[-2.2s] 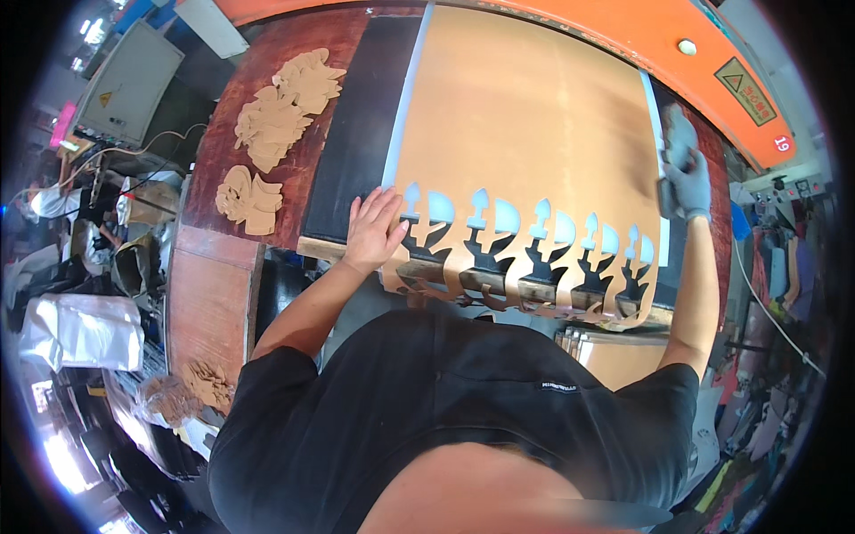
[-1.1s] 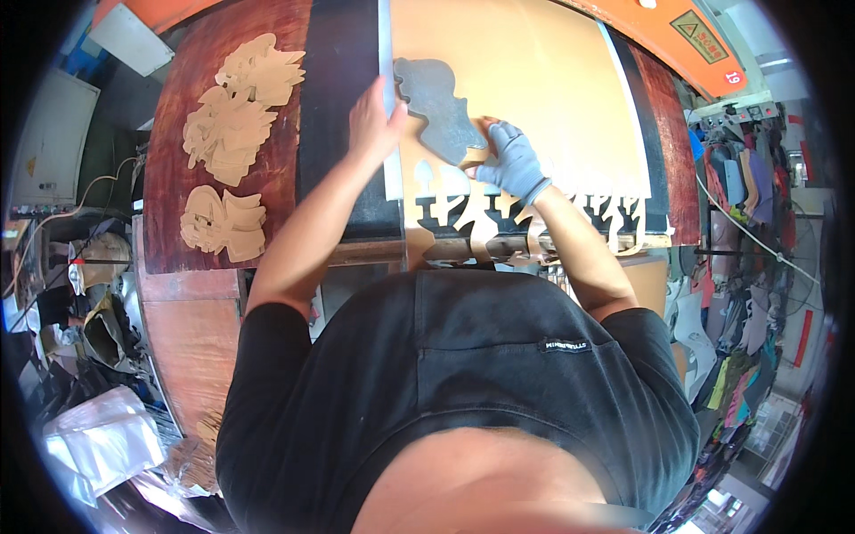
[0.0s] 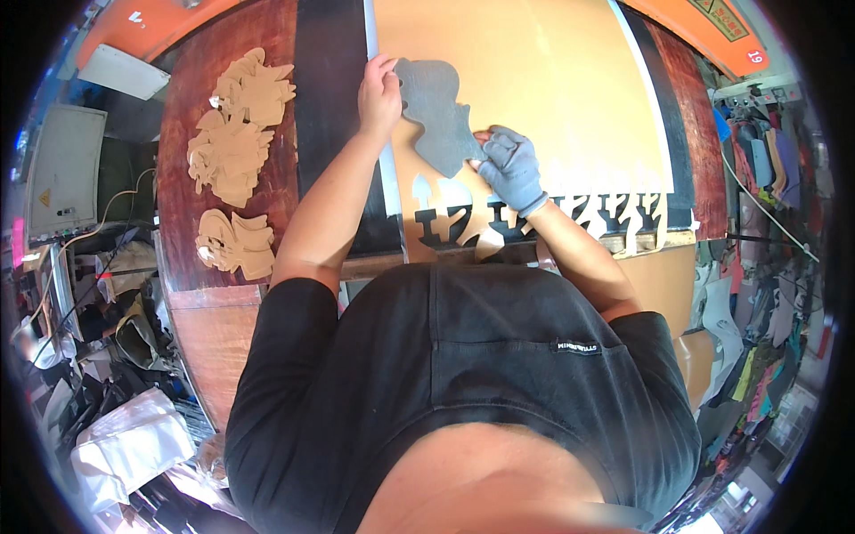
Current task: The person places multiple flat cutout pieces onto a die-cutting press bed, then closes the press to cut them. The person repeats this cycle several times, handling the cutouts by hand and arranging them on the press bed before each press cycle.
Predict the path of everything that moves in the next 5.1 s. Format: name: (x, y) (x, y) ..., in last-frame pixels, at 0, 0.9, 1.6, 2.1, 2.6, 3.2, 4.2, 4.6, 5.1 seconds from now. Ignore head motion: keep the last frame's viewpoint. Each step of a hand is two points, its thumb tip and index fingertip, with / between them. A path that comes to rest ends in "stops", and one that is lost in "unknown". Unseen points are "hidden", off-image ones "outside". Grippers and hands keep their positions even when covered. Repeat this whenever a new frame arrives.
grey metal cutting die: (436, 113) (437, 112) (435, 116) (435, 116) (435, 116) (435, 116) (435, 116) (435, 116) (449, 243)
sliding wooden press bed with black mat: (457, 220) (457, 220) (461, 221) (456, 213) (508, 205) (503, 171) (510, 231) (493, 321) (508, 368)
left hand: (390, 74)/(385, 57) (417, 161)/(406, 134) (392, 244)/(382, 223) (391, 243)/(382, 253) (380, 223)/(370, 234) (345, 219)/(342, 228) (370, 272)/(364, 281) (406, 359)/(402, 366) (436, 340)/(427, 328)
right hand: (476, 163)/(477, 145) (475, 155)/(481, 142) (590, 206)/(598, 190) (617, 210)/(626, 208) (611, 195)/(621, 189) (678, 174)/(675, 169) (652, 215)/(648, 218) (662, 286)/(659, 281) (463, 345)/(482, 318)

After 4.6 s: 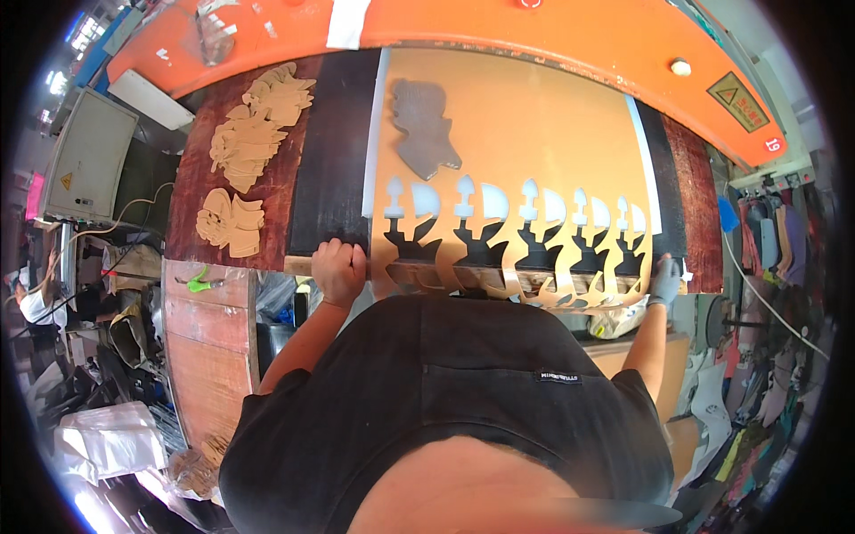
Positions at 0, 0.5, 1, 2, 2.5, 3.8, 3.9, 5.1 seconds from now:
grey metal cutting die: (422, 127) (438, 165) (474, 150) (510, 171) (507, 172) hidden hidden hidden
sliding wooden press bed with black mat: (474, 247) (487, 293) (487, 293) (487, 293) (487, 293) (529, 262) (530, 262) (530, 294)
left hand: (363, 241)/(355, 254) (403, 207)/(398, 181) (411, 207)/(409, 183) (412, 201)/(412, 179) (412, 200)/(413, 179) (387, 269)/(376, 283) (387, 268)/(376, 282) (389, 303)/(376, 317)
right hand: (668, 248)/(664, 251) (434, 234)/(460, 181) (495, 202)/(491, 173) (501, 231)/(530, 194) (500, 232)/(525, 194) (715, 252)/(709, 245) (731, 246)/(722, 236) (659, 287)/(652, 288)

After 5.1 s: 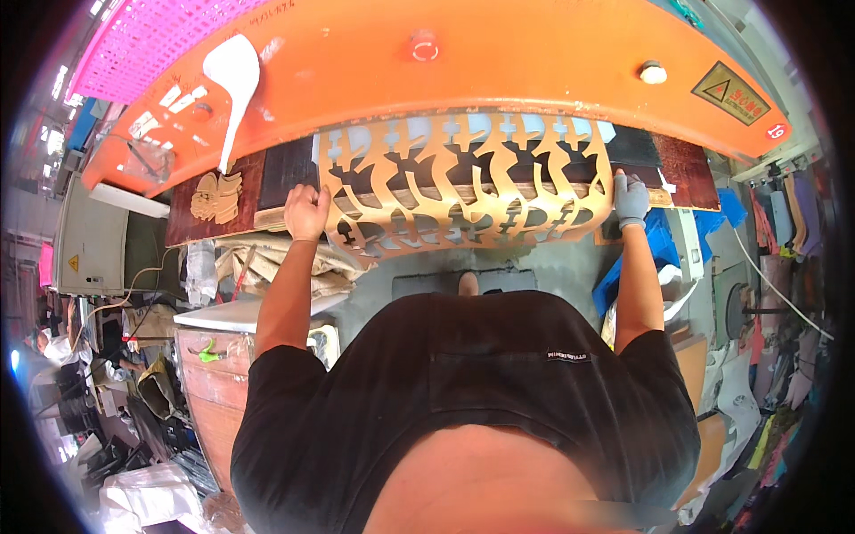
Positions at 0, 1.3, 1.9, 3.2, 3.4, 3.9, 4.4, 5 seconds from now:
grey metal cutting die: hidden (442, 207) (512, 194) (480, 202) stops
sliding wooden press bed with black mat: (457, 170) (431, 395) (431, 395) (454, 401) (459, 392) (470, 365) (484, 408) (490, 420)
left hand: (326, 189)/(315, 203) (401, 318)/(400, 292) (400, 318)/(411, 299) (326, 387)/(317, 375) (331, 385)/(327, 393) (322, 388)/(323, 392) (318, 388)/(319, 391) (318, 380)/(317, 383)
right hand: (618, 170)/(616, 180) (426, 325)/(453, 280) (505, 316)/(518, 273) (634, 372)/(648, 364) (627, 367)/(635, 358) (702, 310)/(699, 295) (631, 341)/(632, 336) (627, 328)/(628, 324)

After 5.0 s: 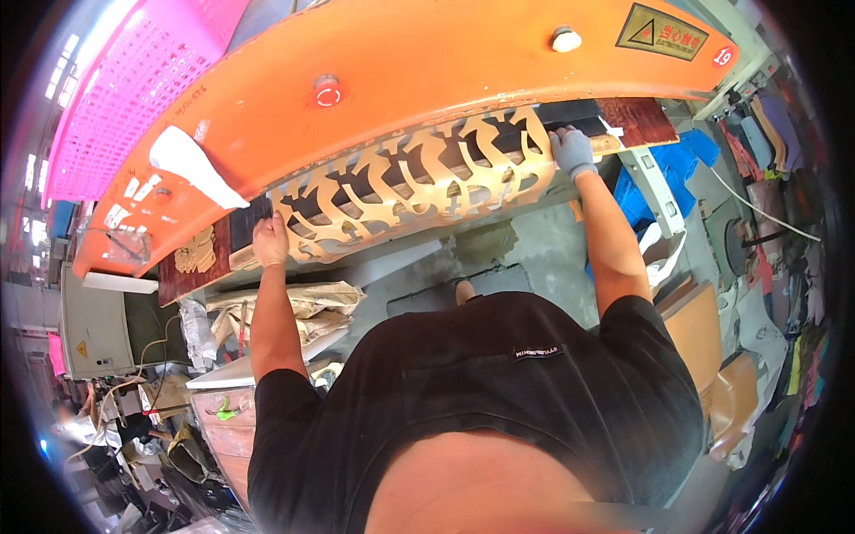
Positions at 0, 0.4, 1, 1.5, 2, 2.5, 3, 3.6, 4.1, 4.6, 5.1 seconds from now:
grey metal cutting die: (424, 116) (424, 116) (424, 116) (445, 205) (457, 198) (492, 183) (502, 211) (491, 222) stops
sliding wooden press bed with black mat: (407, 167) (423, 262) (466, 435) (466, 435) (466, 435) (466, 435) (466, 435) (466, 435) (464, 411) (451, 373) (481, 410)
left hand: (276, 212)/(277, 228) (296, 303)/(296, 318) (346, 382)/(326, 366) (445, 336)/(443, 308) (443, 335)/(447, 310) (469, 317)/(464, 284) (469, 318)/(462, 284) (451, 343)/(454, 329) (384, 419)/(377, 421) (373, 412)/(366, 420) (367, 414)/(362, 423)
right hand: (550, 133)/(555, 137) (594, 215)/(596, 219) (490, 318)/(502, 274) (463, 328)/(485, 280) (486, 304)/(494, 265) (530, 280)/(517, 254) (518, 311)/(534, 269) (586, 307)/(601, 266) (628, 339)/(630, 339) (653, 317)/(645, 303) (622, 325)/(622, 321)

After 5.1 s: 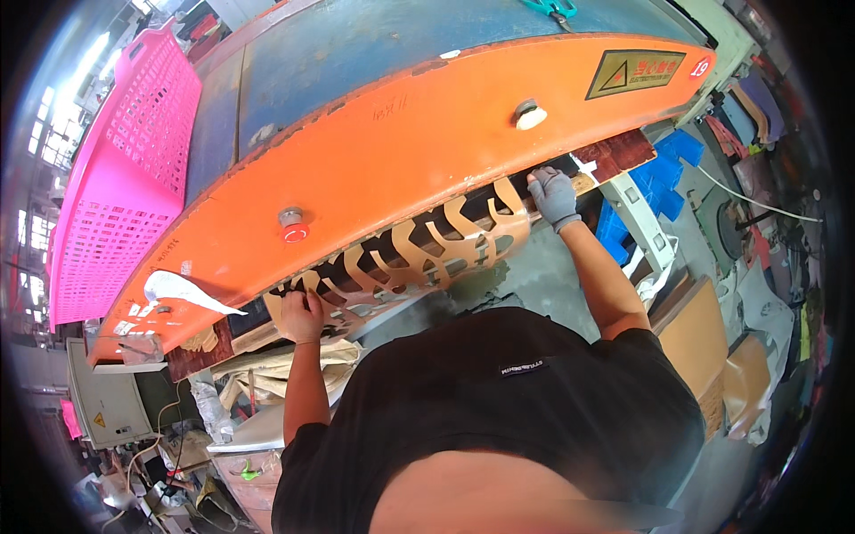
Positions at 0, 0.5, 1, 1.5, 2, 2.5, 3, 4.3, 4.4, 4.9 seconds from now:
grey metal cutting die: (429, 159) (429, 159) (429, 159) (429, 159) (466, 266) (512, 241) (507, 265) (529, 324) (529, 324) hidden
sliding wooden press bed with black mat: (394, 247) (393, 235) (414, 333) (443, 420) (460, 472) (460, 472) (460, 472) (475, 461) (471, 457) (447, 457)
left hand: (310, 290)/(306, 302) (307, 284)/(300, 295) (339, 380)/(336, 391) (372, 464)/(365, 464) (475, 402)/(467, 376) (477, 399)/(477, 377) (473, 398)/(472, 376) (405, 467)/(401, 465) (402, 464)/(397, 458) (419, 468)/(405, 475)
right hand: (528, 179)/(533, 182) (521, 183)/(527, 190) (574, 273)/(580, 276) (585, 345)/(595, 320) (491, 388)/(508, 345) (543, 358)/(554, 312) (526, 361)/(543, 317) (621, 393)/(624, 390) (621, 392)/(625, 388) (652, 416)/(635, 405)

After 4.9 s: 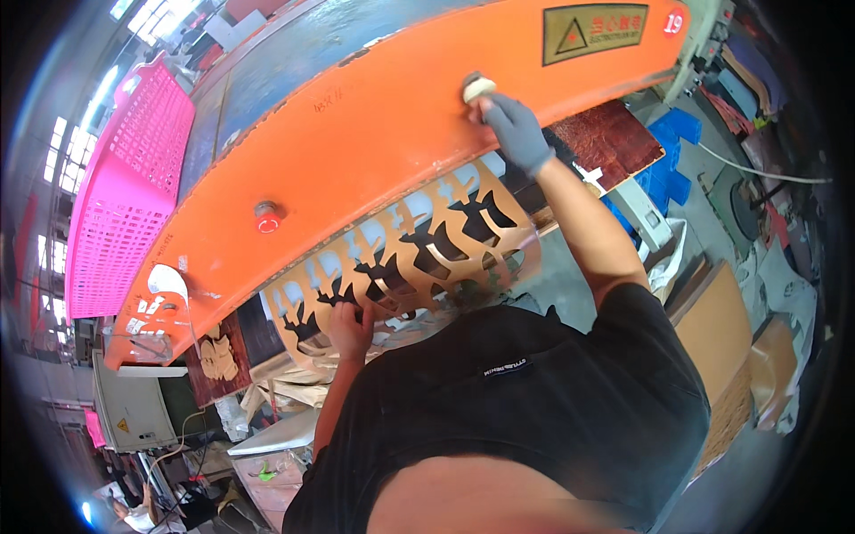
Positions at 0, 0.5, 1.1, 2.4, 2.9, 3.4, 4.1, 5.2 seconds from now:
grey metal cutting die: hidden hidden hidden (603, 276) (662, 325) (682, 333) stops
sliding wooden press bed with black mat: (387, 271) (397, 275) (396, 275) (492, 472) (480, 479) stops
large tan leather sheet: (398, 256) (398, 256) (398, 256) (398, 256) (398, 256) (429, 317) (452, 285) (478, 253)
tan leather cutout pieces: (287, 233) (287, 233) (287, 233) (287, 233) (287, 233) (287, 233) (287, 233) (412, 354)
left hand: (370, 307)/(358, 316) (362, 306)/(353, 316) (364, 312)/(351, 323) (473, 508)/(458, 514) (430, 525)/(411, 522) (402, 498)/(368, 486) (338, 496)/(346, 486) (331, 480)/(346, 477)
right hand: (487, 101)/(479, 109) (524, 206)/(528, 203) (534, 216)/(535, 215) (629, 289)/(606, 275) (645, 355)/(661, 321) (601, 401)/(605, 369) (416, 502)/(395, 480) (383, 442)/(376, 440)

